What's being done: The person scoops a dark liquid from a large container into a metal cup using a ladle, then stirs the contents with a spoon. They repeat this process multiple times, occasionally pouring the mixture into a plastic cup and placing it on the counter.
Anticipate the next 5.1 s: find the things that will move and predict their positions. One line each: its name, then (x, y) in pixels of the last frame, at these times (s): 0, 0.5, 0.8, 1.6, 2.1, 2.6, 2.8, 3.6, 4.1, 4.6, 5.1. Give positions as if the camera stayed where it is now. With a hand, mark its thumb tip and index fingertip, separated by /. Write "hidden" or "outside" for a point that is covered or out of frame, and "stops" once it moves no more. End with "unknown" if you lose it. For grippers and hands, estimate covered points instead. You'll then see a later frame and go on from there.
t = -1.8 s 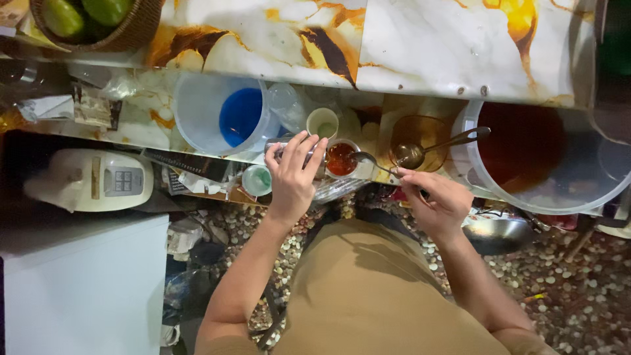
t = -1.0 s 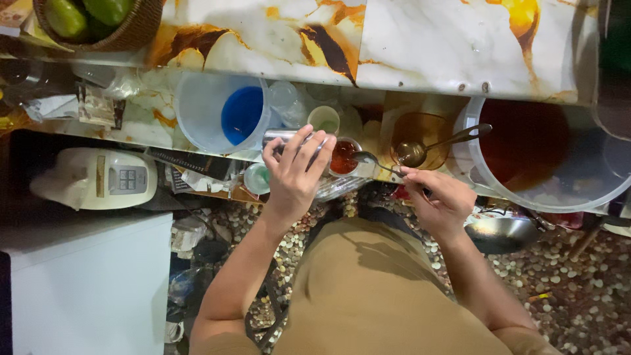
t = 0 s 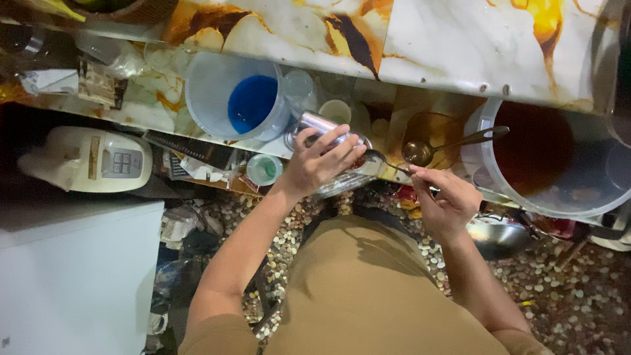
metal cup: (326, 138) (339, 128) (339, 131) (308, 199) (297, 192) (297, 177) (305, 169) (343, 161) (375, 161) (369, 166) (369, 166)
metal spoon: (397, 168) (408, 176) (410, 173) (321, 187) (322, 183) (321, 169) (326, 160) (355, 152) (386, 156) stops
clear plastic cup of amber drink: (359, 158) (359, 158) (359, 158) (359, 158) (359, 158) (350, 151) (349, 152) (379, 179) (410, 199) (412, 201) (432, 206)
left hand: (346, 154)/(364, 147) (357, 154)/(375, 151) (360, 157)/(376, 156) (326, 212)/(305, 178) (321, 204)/(299, 172) (323, 185)/(294, 155) (333, 173)/(303, 145) (363, 170)/(343, 133) (386, 167)/(370, 125) (371, 185)/(352, 136) (399, 232)/(407, 165)
right hand: (415, 175)/(418, 174) (428, 184)/(433, 183) (435, 183)/(439, 181) (338, 183)/(335, 174) (350, 171)/(348, 150) (337, 178)/(357, 123) (333, 169)/(351, 114) (368, 190)/(389, 165) (397, 217)/(425, 195) (397, 219)/(423, 193) (411, 219)/(458, 197)

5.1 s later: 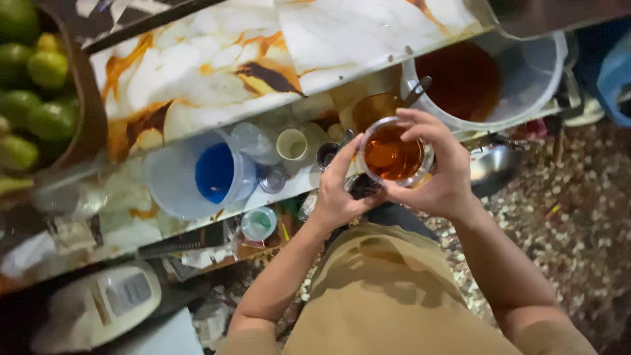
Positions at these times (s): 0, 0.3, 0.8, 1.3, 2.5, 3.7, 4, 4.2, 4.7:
clear plastic cup of amber drink: (393, 154) (415, 126) outside outside outside outside outside stops
left hand: (386, 194)/(358, 136) (401, 168)/(378, 110) (448, 42)/outside outside outside outside (390, 21)/outside (368, 60)/(342, 24) (342, 164)/(341, 156)
right hand: (385, 176)/(406, 133) (398, 153)/(437, 102) (431, 22)/outside outside (396, 4)/outside outside (401, 25)/outside (398, 54)/(398, 36) (363, 145)/(359, 143)

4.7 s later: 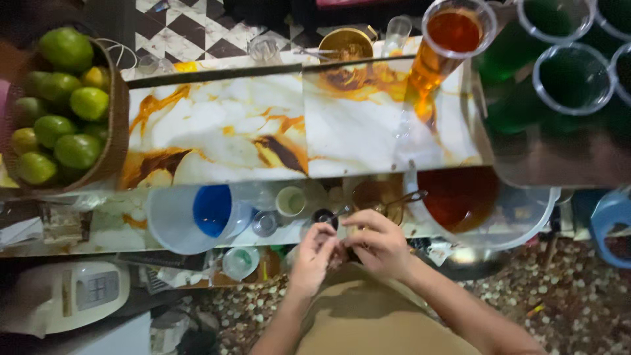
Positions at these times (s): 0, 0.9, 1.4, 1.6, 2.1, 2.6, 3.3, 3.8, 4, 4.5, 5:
metal cup: (324, 219) (324, 219) (324, 219) (324, 219) (324, 219) (324, 219) (324, 219) (323, 225) (323, 221) (321, 235) (362, 256)
metal spoon: (337, 213) (337, 213) (337, 213) (337, 213) (337, 213) (337, 213) (337, 213) (333, 217) (332, 216) (325, 221) (363, 238)
long metal ladle: (394, 203) (394, 203) (394, 203) (394, 203) (394, 203) (394, 203) (387, 236) (403, 262) (396, 259) (444, 245) (473, 242)
left hand: (334, 242)/(335, 234) (314, 288)/(316, 295) (334, 262)/(319, 241) (349, 259)/(337, 242) (345, 247)/(326, 231) (336, 241)/(313, 220) (333, 258)/(315, 224) (335, 238)/(317, 196) (336, 230)/(316, 189) (338, 239)/(309, 211) (379, 270)/(353, 238)
right hand: (354, 242)/(350, 241) (336, 299)/(329, 295) (362, 252)/(361, 236) (379, 240)/(393, 208) (380, 221)/(393, 181) (371, 219)/(379, 180) (387, 236)/(386, 236) (417, 270)/(427, 271) (413, 264)/(436, 265) (474, 241)/(487, 236) (503, 247)/(550, 238)

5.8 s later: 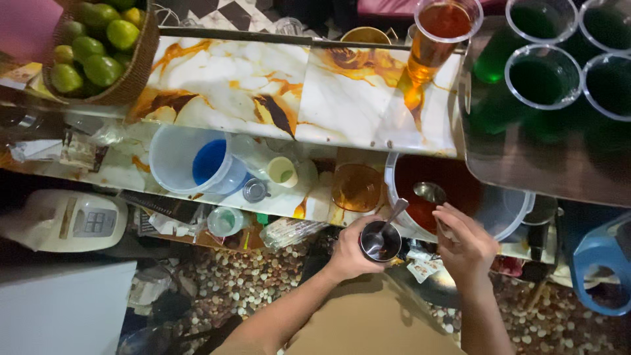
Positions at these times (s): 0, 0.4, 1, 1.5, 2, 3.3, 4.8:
metal cup: (380, 242) (374, 234) (375, 233) (376, 227) (380, 226) (398, 240) (427, 258)
metal spoon: (388, 222) (377, 217) (380, 216) (380, 206) (385, 207) (407, 224) (434, 248)
long metal ladle: (441, 212) (432, 206) (433, 202) (438, 200) (437, 198) (449, 204) (471, 212)
left hand: (387, 262)/(379, 220) (384, 254)/(373, 214) (387, 253)/(374, 214) (393, 248)/(368, 206) (388, 245)/(367, 207) (406, 256)/(381, 218) (427, 265)/(389, 230)
right hand: (437, 215)/(439, 209) (430, 205)/(432, 193) (428, 203)/(429, 194) (434, 196)/(443, 192) (452, 202)/(462, 201) (446, 212)/(446, 207) (513, 216)/(523, 215)

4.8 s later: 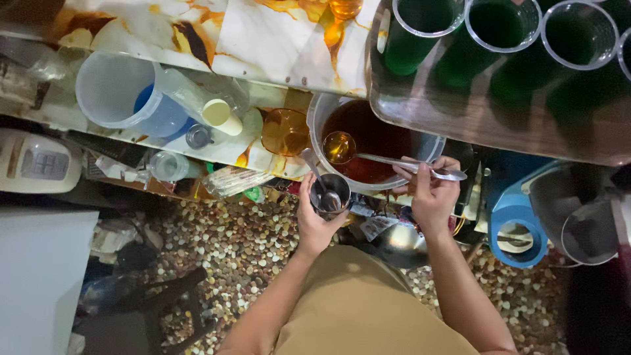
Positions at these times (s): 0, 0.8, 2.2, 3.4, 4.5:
metal cup: (329, 194) (323, 192) (298, 194) (314, 187) (317, 194)
metal spoon: (318, 177) (317, 173) (282, 160) (306, 166) (305, 174)
long metal ladle: (390, 161) (410, 180) (356, 201) (375, 153) (368, 148)
left hand: (346, 210)/(310, 174) (344, 210)/(314, 176) (318, 200)/(283, 174) (333, 203)/(301, 173) (338, 208)/(305, 177)
right hand: (424, 164)/(434, 163) (454, 191)/(470, 189) (391, 215)/(402, 212) (391, 182)/(392, 187) (362, 145)/(369, 137)

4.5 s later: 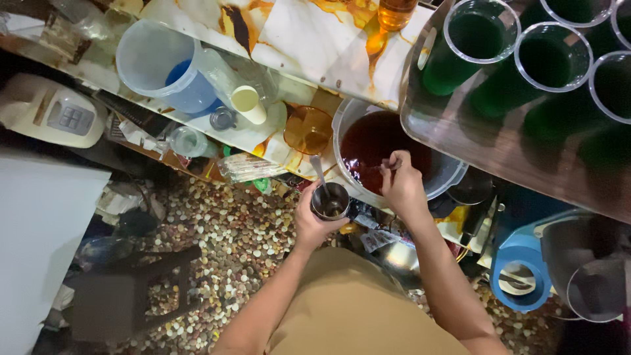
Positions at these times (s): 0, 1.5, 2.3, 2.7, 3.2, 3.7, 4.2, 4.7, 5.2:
metal cup: (329, 201) (351, 218) (342, 209) (337, 205) (319, 195) (318, 194) (319, 189) (321, 192) (323, 219)
metal spoon: (321, 179) (345, 195) (336, 187) (330, 183) (309, 163) (306, 158) (308, 163) (313, 170) (316, 198)
long metal ladle: (388, 166) (400, 190) (425, 204) (421, 211) (398, 219) (390, 220) (364, 226) (375, 205) (393, 173)
left hand: (347, 219)/(321, 182) (368, 235)/(351, 198) (359, 226)/(336, 190) (355, 222)/(329, 186) (342, 205)/(312, 173) (340, 205)/(309, 172) (342, 204)/(310, 172) (341, 208)/(310, 176) (340, 234)/(319, 203)
right hand: (383, 162)/(392, 155) (423, 208)/(440, 215) (462, 228)/(484, 236) (468, 240)/(494, 250) (439, 243)/(463, 247) (432, 249)/(457, 257) (405, 290)/(428, 301) (420, 279)/(443, 292) (406, 201)/(408, 206)

